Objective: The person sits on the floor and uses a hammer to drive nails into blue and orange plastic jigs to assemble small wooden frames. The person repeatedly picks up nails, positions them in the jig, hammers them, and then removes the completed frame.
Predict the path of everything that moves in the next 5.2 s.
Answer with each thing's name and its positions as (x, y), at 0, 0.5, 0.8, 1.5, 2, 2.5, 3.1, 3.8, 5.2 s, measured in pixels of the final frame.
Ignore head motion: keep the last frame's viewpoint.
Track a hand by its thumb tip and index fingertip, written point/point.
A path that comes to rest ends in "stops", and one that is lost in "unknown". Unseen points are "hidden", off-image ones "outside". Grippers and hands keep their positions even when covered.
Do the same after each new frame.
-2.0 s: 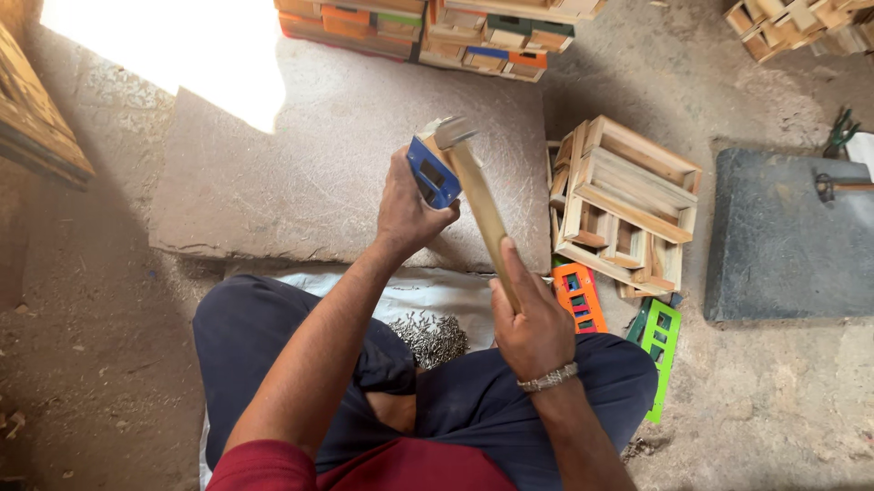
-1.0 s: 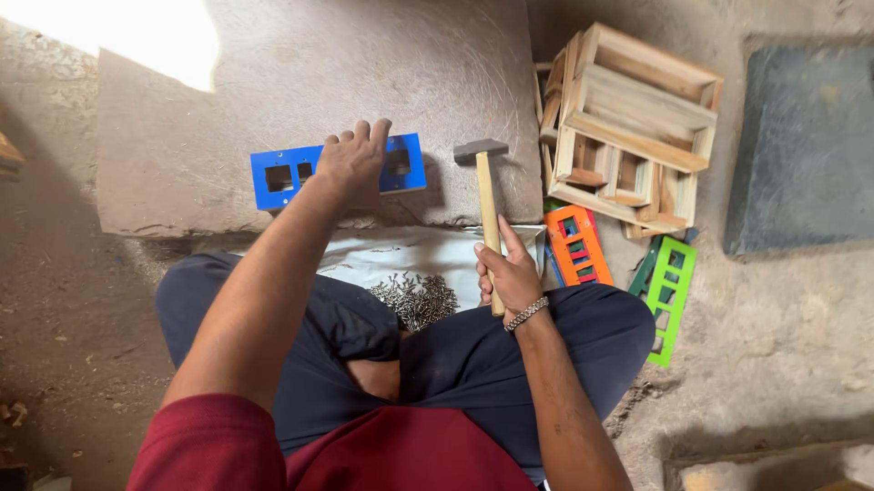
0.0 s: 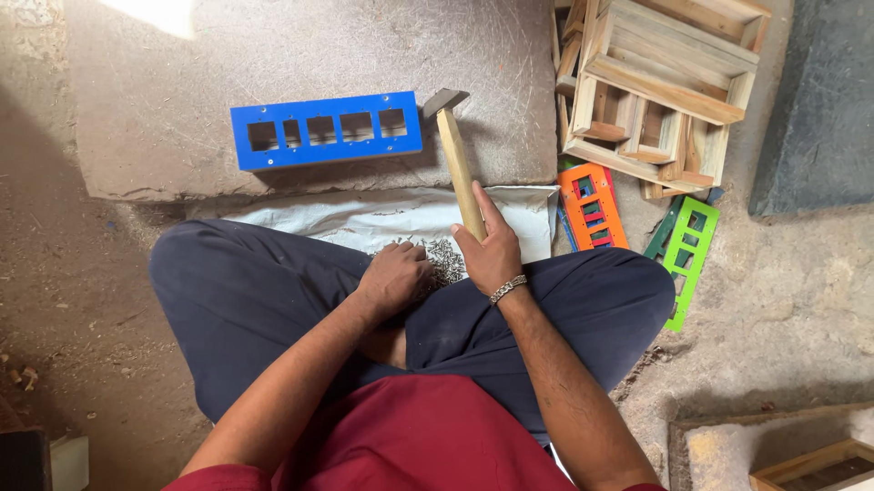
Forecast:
wooden-handled hammer: (459, 166) (469, 173) (472, 171) (474, 175) (476, 174) (461, 161) (434, 144) (432, 142) (488, 169)
left hand: (428, 280)/(421, 277) (437, 277)/(431, 272) (430, 255)/(431, 252) (378, 98)/(381, 93) (389, 100)/(386, 101) (387, 102)/(389, 98) (384, 103)/(358, 64) (379, 104)/(350, 59) (363, 88)/(347, 52)
right hand: (456, 226)/(480, 181) (457, 222)/(483, 180) (459, 220)/(483, 181) (461, 217)/(486, 182) (473, 210)/(481, 177) (456, 221)/(480, 173) (444, 211)/(455, 158) (444, 209)/(452, 153) (469, 220)/(499, 174)

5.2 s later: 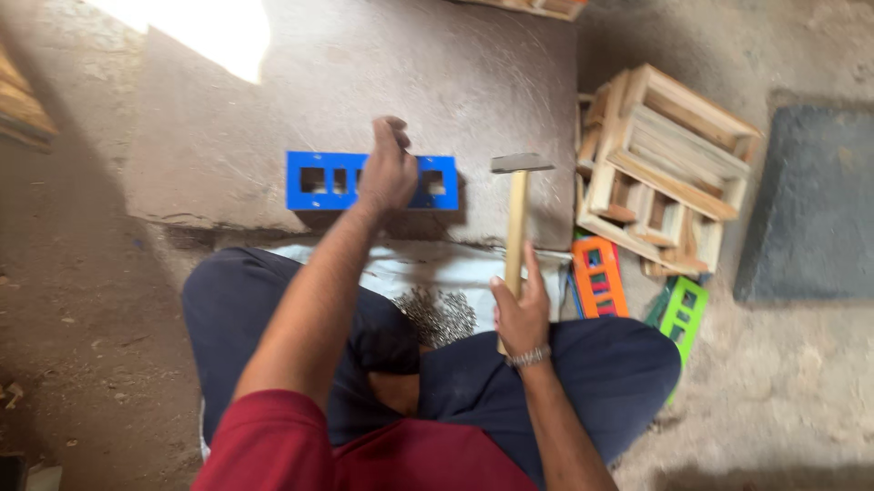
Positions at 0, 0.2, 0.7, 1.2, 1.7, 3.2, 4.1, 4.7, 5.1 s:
wooden-handled hammer: (516, 235) (514, 248) (514, 251) (513, 253) (514, 251) (381, 204) (370, 183) (487, 104) (358, 185)
left hand: (409, 148)/(401, 115) (437, 202)/(433, 175) (419, 321)/(427, 315) (445, 305)/(431, 301) (311, 166)/(313, 163) (322, 156)/(321, 150) (319, 157)/(286, 128) (296, 162)/(279, 128) (296, 162)/(280, 131)
right hand: (494, 280)/(526, 240) (499, 277)/(519, 243) (499, 277)/(515, 244) (500, 279)/(517, 244) (499, 278)/(517, 244) (397, 270)/(401, 218) (388, 253)/(388, 202) (443, 212)/(495, 158) (387, 251)/(388, 201)

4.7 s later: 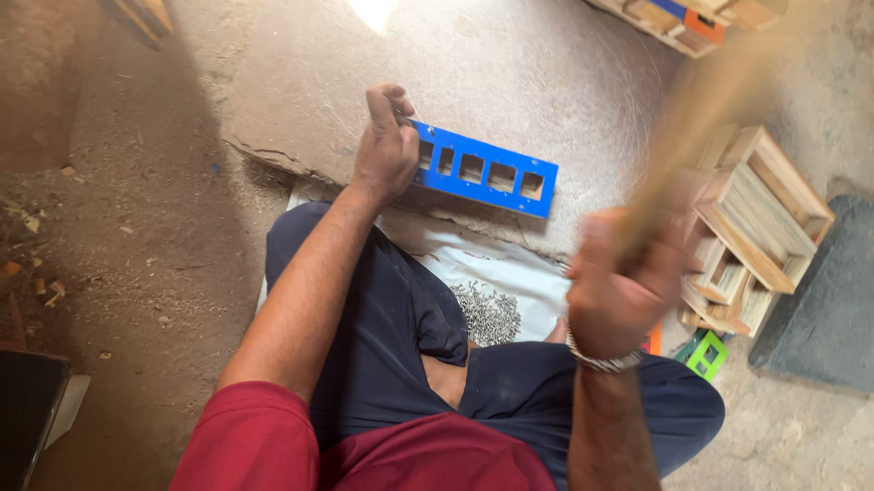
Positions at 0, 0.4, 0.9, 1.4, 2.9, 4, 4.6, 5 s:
wooden-handled hammer: (683, 143) (465, 171) (485, 161) (498, 163) (578, 254) (567, 238) (568, 244) (579, 245)
wooden frame with blue plate: (474, 168) (473, 168) (472, 168) (475, 167) (497, 160) outside hidden hidden
left hand: (400, 128)/(398, 90) (399, 128)/(398, 93) (403, 125)/(398, 93) (403, 127)/(398, 95) (454, 238)/(459, 212) outside (666, 441)/(657, 435) outside
right hand: (588, 233)/(666, 197) (475, 244)/(491, 195) (479, 240)/(506, 195) (483, 243)/(513, 201) (564, 273)/(578, 248) (557, 256)/(568, 231) (554, 265)/(575, 238) (566, 265)/(582, 238)

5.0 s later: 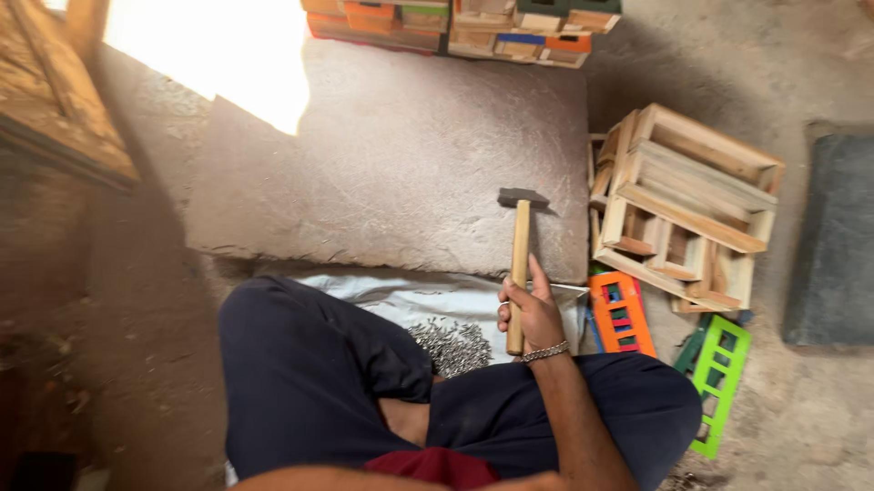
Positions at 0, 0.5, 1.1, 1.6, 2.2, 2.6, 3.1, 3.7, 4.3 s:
left hand: outside outside (574, 478)/(603, 456) (556, 489)/(590, 451) (319, 154)/(300, 102) (334, 347)/(339, 297) (364, 395)/(365, 363) (336, 424)/(314, 413) (308, 303)/(286, 306)
right hand: (507, 281)/(526, 252) (506, 284)/(528, 255) (507, 282)/(528, 254) (512, 283)/(531, 255) (511, 287)/(529, 256) (510, 284)/(527, 255) (506, 283)/(524, 255) (518, 279)/(519, 268) (519, 289)/(521, 291)

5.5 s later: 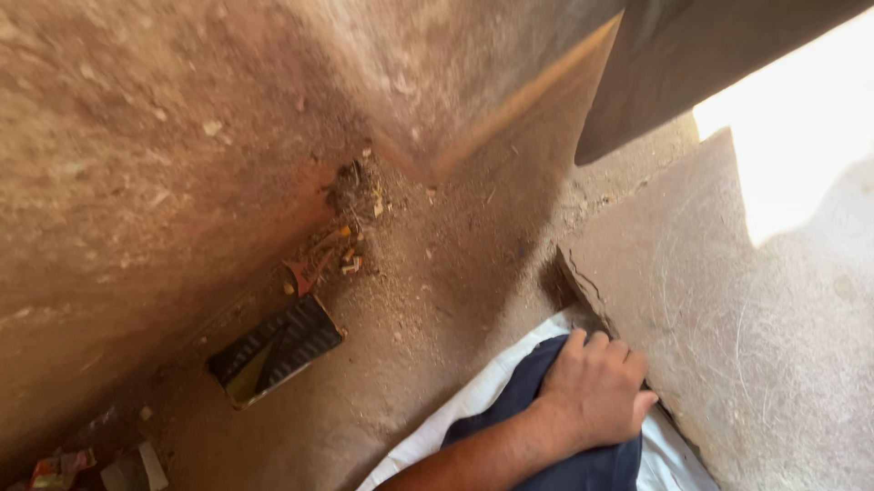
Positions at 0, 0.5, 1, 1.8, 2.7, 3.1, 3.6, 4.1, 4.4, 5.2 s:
plain wooden frame: outside outside outside outside (851, 475) (751, 443) (773, 410) (756, 390) (756, 392) (827, 460)
left hand: (652, 405)/(626, 378) (654, 406)/(628, 378) (635, 379)/(621, 373) outside (760, 453)/(776, 450) (750, 415)/(755, 385) (740, 396)/(820, 387) (730, 385)/(795, 377) (739, 394)/(803, 386) (753, 424)/(774, 392)

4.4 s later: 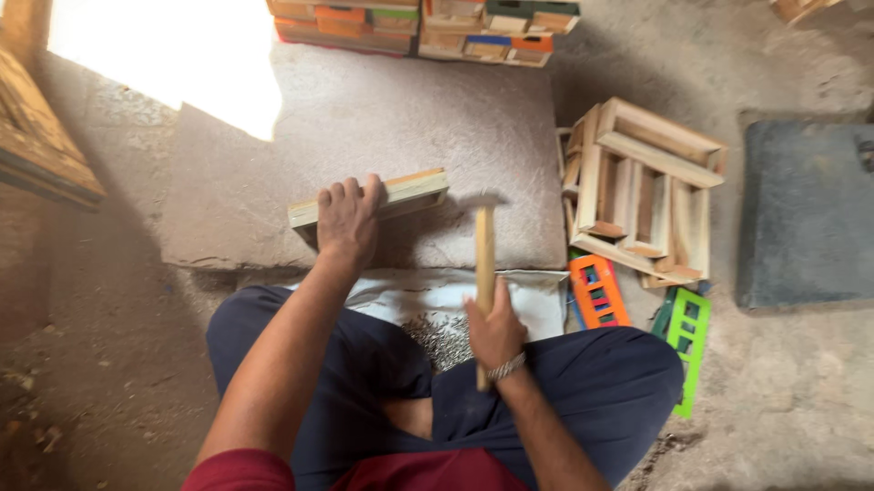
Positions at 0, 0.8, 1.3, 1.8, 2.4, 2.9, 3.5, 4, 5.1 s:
wooden-handled hammer: (485, 273) (412, 225) (409, 247) (504, 242) (487, 230) (503, 230) (492, 253) (509, 240) (504, 248)
plain wooden frame: (369, 205) (422, 197) (424, 196) (391, 199) (395, 197) (395, 197) (395, 197) (395, 197) (369, 221)
orange plastic plate: (598, 295) (598, 295) (598, 295) (598, 295) (598, 295) (623, 328) (595, 209) (391, 198) (368, 214)
left hand: (363, 216)/(373, 178) (368, 223)/(357, 198) (368, 223)/(356, 200) (329, 208)/(316, 201) (574, 298)/(578, 298) (597, 313)/(602, 309) (537, 234)/(531, 231) (362, 236)/(352, 212) (319, 257)/(290, 176)
right hand: (465, 293)/(492, 270) (422, 297)/(440, 245) (416, 293)/(433, 259) (486, 252)/(491, 257) (458, 249)/(469, 265) (477, 240)/(483, 261) (483, 250)/(495, 249) (484, 257)/(515, 233) (447, 238)/(418, 168)

